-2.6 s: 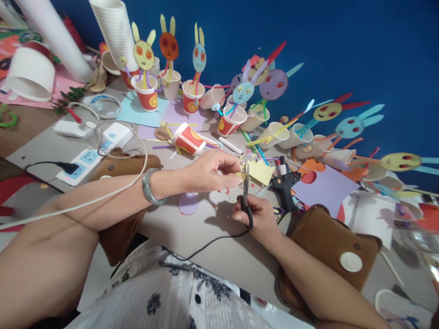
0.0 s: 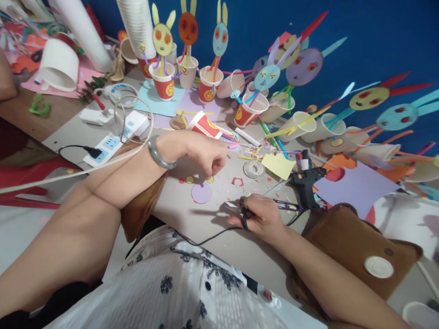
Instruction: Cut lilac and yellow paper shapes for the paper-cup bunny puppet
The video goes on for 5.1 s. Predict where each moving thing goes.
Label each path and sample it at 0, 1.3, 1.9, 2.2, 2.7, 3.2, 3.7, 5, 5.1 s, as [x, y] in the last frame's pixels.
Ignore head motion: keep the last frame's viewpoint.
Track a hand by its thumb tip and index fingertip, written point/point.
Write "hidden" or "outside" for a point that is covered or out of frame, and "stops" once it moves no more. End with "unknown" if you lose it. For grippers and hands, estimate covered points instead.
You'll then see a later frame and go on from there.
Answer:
black-handled scissors: [241, 210] [233, 215] [232, 215] [229, 218] [224, 223] [226, 222] [226, 222] [220, 225] [219, 225]
left hand: [207, 175]/[209, 178] [192, 168]/[195, 170] [194, 165]/[195, 171] [198, 167]/[203, 173] [197, 185]/[207, 189] unknown
right hand: [227, 220]/[245, 219] [221, 223]/[237, 220] [220, 224]/[235, 220] [218, 227]/[234, 222] [214, 229]/[232, 225] [213, 230]/[231, 226] stops

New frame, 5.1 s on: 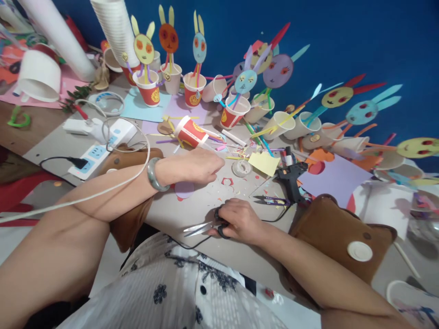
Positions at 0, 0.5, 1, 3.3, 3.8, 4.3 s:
black-handled scissors: [211, 225] [211, 224] [212, 225] [289, 150] [326, 151] hidden
yellow paper sheet: [264, 163] [264, 163] [264, 163] [265, 157] [268, 153] [235, 179]
left hand: [214, 173]/[211, 174] [222, 174]/[221, 175] [216, 177]/[216, 179] [217, 179]/[214, 180] [226, 155]/[236, 151] [227, 177]/[228, 176]
right hand: [207, 230]/[220, 225] [207, 230]/[219, 224] [207, 230]/[221, 225] [281, 152]/[285, 152] [280, 157]/[300, 156] unknown

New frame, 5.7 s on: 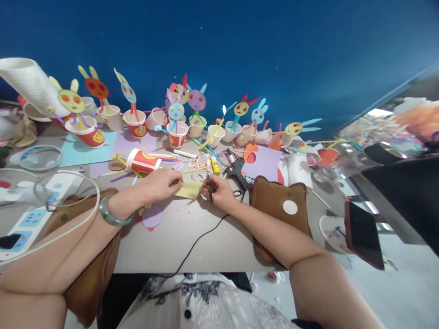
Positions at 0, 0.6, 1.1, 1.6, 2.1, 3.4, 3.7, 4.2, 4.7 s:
black-handled scissors: [209, 186] [213, 181] [221, 176] [219, 177] [216, 183] [215, 187] [216, 186] [217, 184] [216, 182]
yellow paper sheet: [189, 190] [203, 156] [203, 179] [201, 174] [198, 184] [198, 194] [197, 193] [194, 193] [194, 186]
left hand: [178, 185]/[176, 189] [177, 162]/[177, 163] [179, 180]/[180, 181] [182, 179]/[179, 182] [183, 194]/[178, 193] [185, 193]/[186, 195] [185, 190]/[186, 189] [182, 197]/[184, 192] [184, 184]/[181, 188]
right hand: [200, 190]/[205, 187] [201, 185]/[206, 182] [203, 179]/[211, 181] [199, 183]/[211, 177] [197, 192]/[206, 189] [197, 198]/[202, 193] [197, 196]/[202, 191] [199, 191]/[206, 189] [200, 189]/[205, 188]

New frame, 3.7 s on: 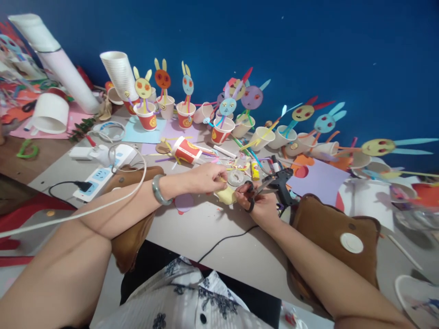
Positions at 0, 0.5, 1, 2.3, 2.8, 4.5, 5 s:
black-handled scissors: [257, 191] [258, 189] [256, 186] [250, 191] [247, 192] [353, 166] [379, 160]
yellow paper sheet: [226, 195] [227, 193] [228, 187] [223, 187] [220, 194] [221, 165] [221, 165]
large lilac paper sheet: [318, 182] [318, 182] [318, 182] [318, 182] [318, 182] [317, 181] [330, 163]
left hand: [223, 186]/[224, 185] [217, 192]/[219, 188] [222, 179]/[218, 183] [221, 178]/[218, 184] [216, 188]/[210, 188] unknown
right hand: [232, 195]/[238, 192] [236, 191]/[243, 191] [236, 190]/[242, 190] [233, 194]/[239, 195] [231, 196]/[236, 197] [334, 172]/[346, 176] [355, 163]/[379, 164]

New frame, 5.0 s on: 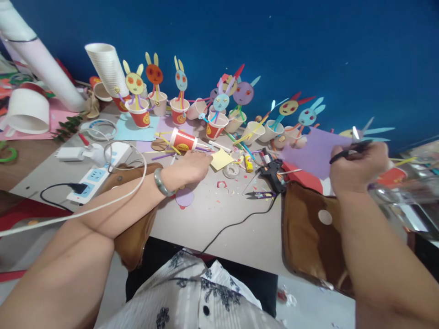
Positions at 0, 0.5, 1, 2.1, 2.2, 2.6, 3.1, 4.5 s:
black-handled scissors: [353, 148] [287, 166] [278, 163] [294, 161] [297, 159] [300, 158] [276, 172] [239, 178]
large lilac paper sheet: [314, 153] [235, 165] [231, 173] [235, 171] [239, 166] [245, 164] [241, 134] [235, 155]
left hand: [206, 166]/[208, 164] [236, 180]/[237, 158] [230, 165]/[219, 167] [218, 129]/[225, 156] [214, 122]/[224, 150] [226, 161]/[222, 164] [218, 145]/[217, 147] [224, 158]/[219, 152]
right hand: [333, 152]/[352, 151] [248, 173]/[261, 171] [249, 167]/[259, 168] [262, 160]/[273, 162] [267, 157]/[276, 160] [271, 155]/[279, 158] [252, 173]/[254, 171] [230, 182]/[227, 193]

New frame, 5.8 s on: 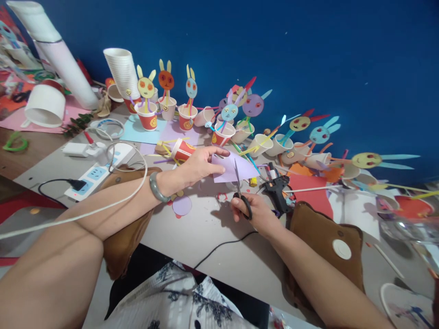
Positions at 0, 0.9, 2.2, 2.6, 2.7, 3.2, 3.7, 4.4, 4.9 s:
black-handled scissors: [239, 193] [239, 192] [254, 180] [254, 162] [254, 158] [385, 188] [262, 169] [280, 174] [282, 177]
large lilac paper sheet: [237, 168] [238, 173] [231, 157] [228, 157] [236, 157] [326, 196] [316, 196] stops
small lilac paper piece: hidden hidden [218, 166] [219, 170] [221, 168] [227, 171] [228, 179] [239, 176] [242, 186]
left hand: [222, 170]/[229, 155] [224, 178]/[232, 160] [212, 168]/[222, 154] [214, 172]/[222, 157] [216, 173]/[223, 156] [226, 169]/[224, 167] [233, 175]/[233, 170] [233, 178]/[238, 173] [239, 189]/[238, 183]
right hand: [228, 197]/[236, 216] [227, 197]/[234, 215] [233, 187]/[246, 179] unknown

